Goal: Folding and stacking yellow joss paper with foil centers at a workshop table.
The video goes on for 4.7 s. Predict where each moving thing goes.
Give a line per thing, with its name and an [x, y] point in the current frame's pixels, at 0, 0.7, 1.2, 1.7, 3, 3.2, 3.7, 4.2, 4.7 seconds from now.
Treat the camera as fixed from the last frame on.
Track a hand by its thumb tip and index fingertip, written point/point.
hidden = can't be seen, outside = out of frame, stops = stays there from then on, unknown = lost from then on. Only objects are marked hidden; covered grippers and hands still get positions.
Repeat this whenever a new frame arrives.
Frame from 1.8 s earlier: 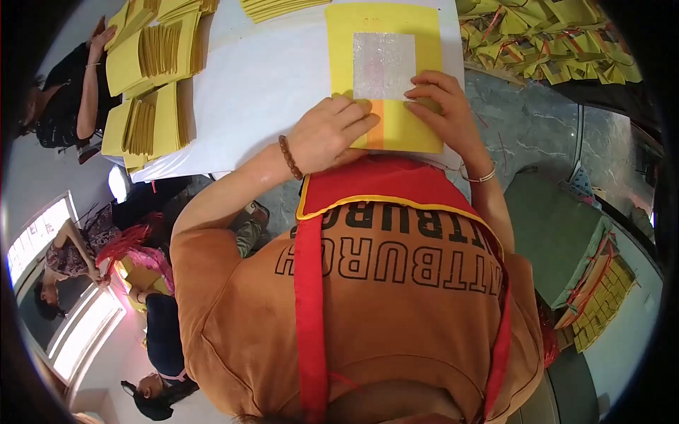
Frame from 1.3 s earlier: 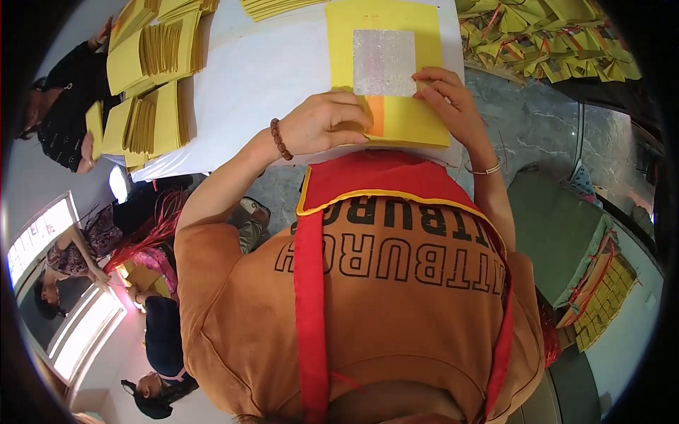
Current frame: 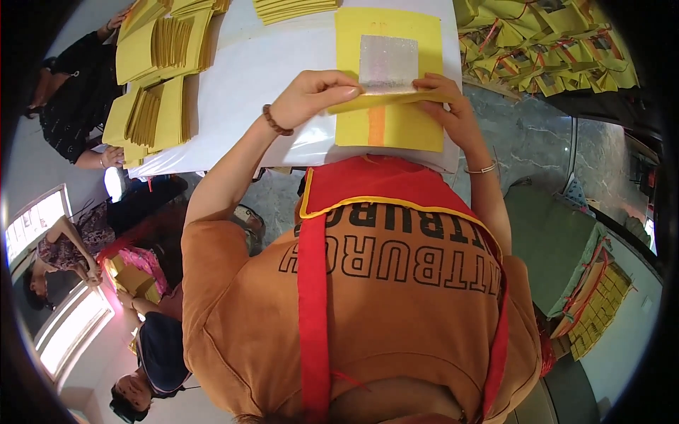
yellow joss paper bundle with foil center: [388, 66] [392, 44] [390, 45] [392, 42] [389, 41] [388, 34] outside outside outside
left hand: [351, 98]/[354, 99] [347, 54]/[343, 65] [350, 51]/[342, 55] [391, 50]/[386, 20] [394, 86]/[411, 52] [386, 60]/[403, 35] outside [312, 13]/outside [306, 13]/outside
right hand: [422, 108]/[417, 88] [430, 70]/[430, 59] [427, 63]/[430, 49] [424, 59]/[428, 46] [457, 58]/[436, 49] [481, 57]/[459, 41] [463, 76]/[444, 68] [450, 80]/[436, 78] [444, 86]/[435, 73]

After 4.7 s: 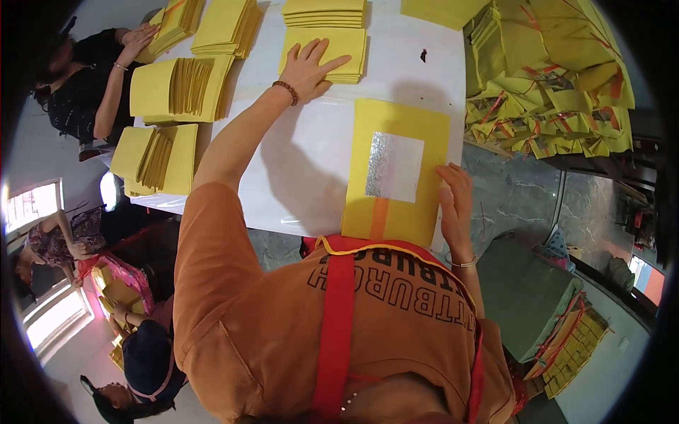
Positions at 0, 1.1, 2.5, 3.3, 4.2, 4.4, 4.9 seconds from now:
yellow joss paper bundle with foil center: [395, 170] [395, 170] [401, 158] [400, 139] stops
left hand: [326, 79]/[349, 55] [356, 234]/[380, 206] [365, 173]/[368, 158] [368, 139]/[359, 140] [410, 186]/[422, 147] [407, 184]/[418, 144] [396, 172]/[410, 151]
right hand: [443, 187]/[438, 172] [422, 189]/[419, 182] [430, 181]/[430, 166] [428, 157]/[439, 136] [429, 169]/[441, 145] [409, 191]/[419, 157] [414, 188]/[417, 158]

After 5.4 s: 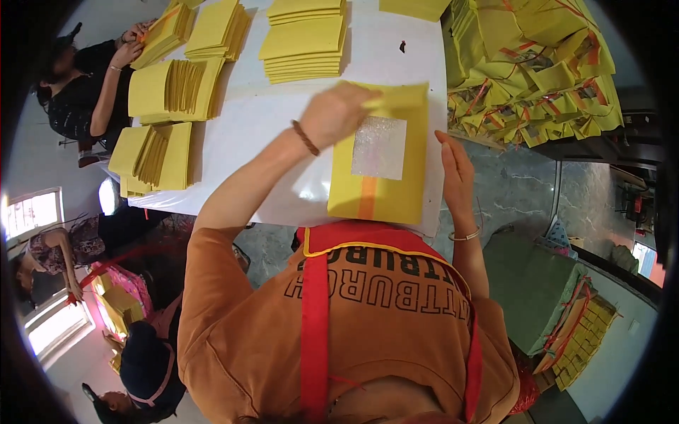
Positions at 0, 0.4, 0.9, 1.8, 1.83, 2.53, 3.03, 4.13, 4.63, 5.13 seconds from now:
yellow joss paper bundle with foil center: [377, 98] [295, 22] [380, 104] [389, 160] [388, 161] [374, 151] [302, 33] [306, 46] stops
left hand: [358, 113]/[374, 97] [271, 21]/[280, 20] [341, 116]/[356, 98] [358, 151]/[355, 109] [359, 151]/[353, 107] [351, 131]/[342, 103] [274, 40]/[261, 30] [291, 51]/[273, 55] [281, 49]/[268, 53] [314, 61]/[313, 45]
right hand: [445, 147]/[439, 134] [436, 148]/[432, 137] [435, 133]/[402, 122] [413, 168]/[408, 133] [414, 169]/[408, 133] [409, 145]/[410, 123] [337, 31]/[350, 17] [315, 50]/[338, 36] [305, 57]/[333, 38] [325, 53]/[338, 39]

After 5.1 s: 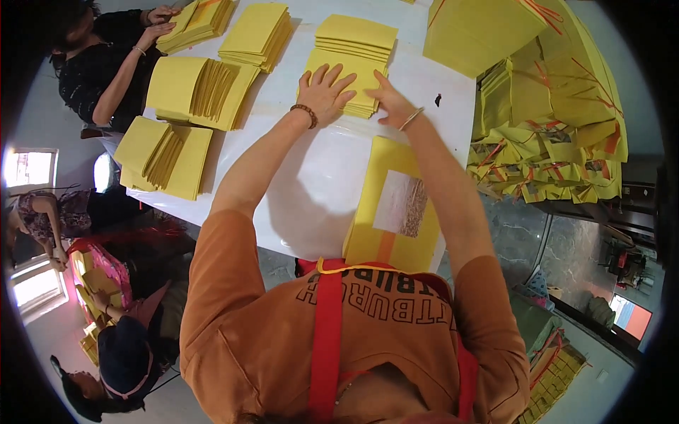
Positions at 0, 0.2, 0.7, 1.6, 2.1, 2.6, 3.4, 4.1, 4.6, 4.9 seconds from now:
left hand: [350, 95]/[351, 77] [347, 90]/[348, 73] [349, 95]/[357, 73] [341, 98]/[355, 74] [338, 100]/[358, 75] [335, 102]/[362, 76] [359, 115]/[379, 88] [358, 176]/[360, 158] [362, 176]/[373, 163] [361, 178]/[372, 167]
right hand: [363, 90]/[376, 75] [424, 86]/[420, 76] [472, 216]/[473, 207] [449, 223]/[450, 214] [448, 223]/[448, 214] [448, 223]/[448, 214] [446, 229]/[447, 218] [443, 219]/[438, 197] [437, 219]/[434, 200] [437, 221]/[442, 201]

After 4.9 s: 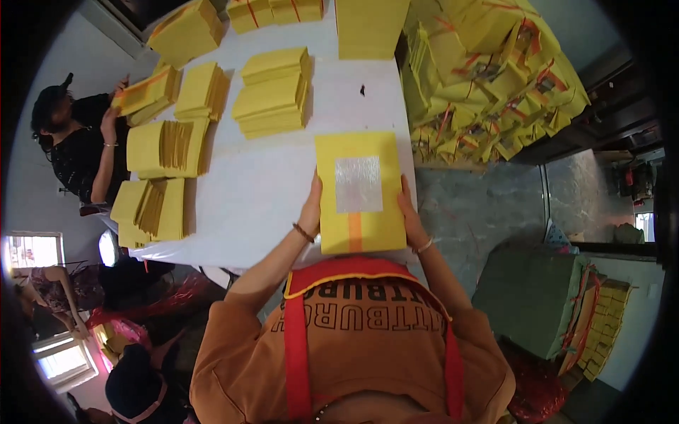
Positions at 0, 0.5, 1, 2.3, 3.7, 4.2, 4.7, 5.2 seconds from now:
yellow joss paper bundle with foil center: [360, 190] [361, 186] [361, 186] [361, 183] [360, 217] [360, 201] stops
stack of unfolded yellow joss paper: [360, 192] [356, 166] stops
left hand: [314, 177]/[325, 167] [350, 239]/[355, 215] [343, 234]/[344, 228] [335, 203]/[336, 205] [327, 246]/[333, 234] [327, 212]/[324, 201] [336, 206]/[333, 177] [369, 226]/[377, 200]
right hand: [398, 194]/[401, 175] [389, 207]/[384, 200] [410, 194]/[389, 205] [388, 207]/[385, 187] [397, 251]/[389, 240] [391, 217]/[393, 195] [391, 216]/[394, 193] [372, 226]/[374, 199]

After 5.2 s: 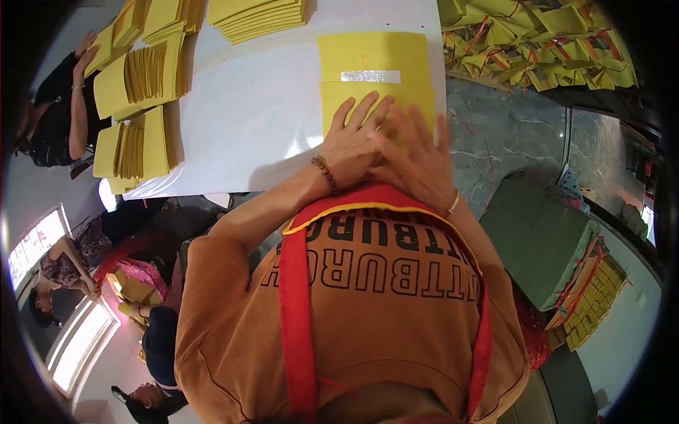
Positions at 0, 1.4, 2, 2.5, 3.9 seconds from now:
yellow joss paper bundle with foil center: [378, 117] [258, 59] [270, 63] [264, 64] [264, 65]
yellow joss paper bundle with foil center: [373, 64] [373, 64] [373, 64] [373, 64] [377, 123]
left hand: [386, 149]/[398, 119] [269, 73]/[270, 50] [286, 80]/[279, 58] [295, 72]/[292, 61] [358, 151]/[357, 146]
right hand: [391, 152]/[395, 119] [439, 116]/[433, 102] [416, 126]/[413, 111] [403, 133]/[400, 121] [432, 120]/[406, 131]

